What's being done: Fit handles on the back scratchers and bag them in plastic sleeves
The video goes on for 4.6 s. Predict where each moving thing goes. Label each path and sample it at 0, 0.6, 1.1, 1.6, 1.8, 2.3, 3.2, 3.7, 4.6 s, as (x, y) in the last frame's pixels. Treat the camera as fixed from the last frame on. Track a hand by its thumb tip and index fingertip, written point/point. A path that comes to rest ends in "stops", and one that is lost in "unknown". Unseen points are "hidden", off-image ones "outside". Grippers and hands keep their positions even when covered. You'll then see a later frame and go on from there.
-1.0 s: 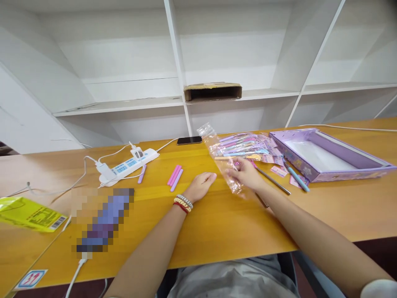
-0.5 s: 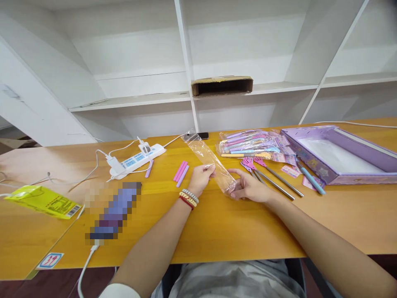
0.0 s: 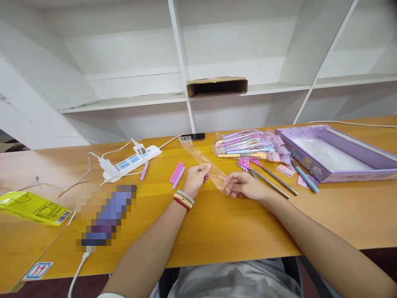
clear plastic sleeve: (207, 166) (213, 163) (210, 161) (211, 163) (212, 161) (220, 164) (214, 169) (212, 166) (215, 167)
left hand: (211, 165)/(208, 174) (223, 176)/(221, 170) (226, 177)/(223, 171) (226, 179)/(225, 168) (229, 181)/(226, 168) (220, 168)/(222, 171) (221, 170)/(216, 167) (216, 166)/(214, 167) (185, 167)/(180, 170)
right hand: (228, 188)/(226, 185) (228, 183)/(230, 183) (230, 180)/(228, 172) (231, 178)/(225, 174) (231, 178)/(225, 172) (233, 173)/(230, 170) (226, 183)/(227, 175) (232, 179)/(228, 176) (244, 176)/(234, 170)

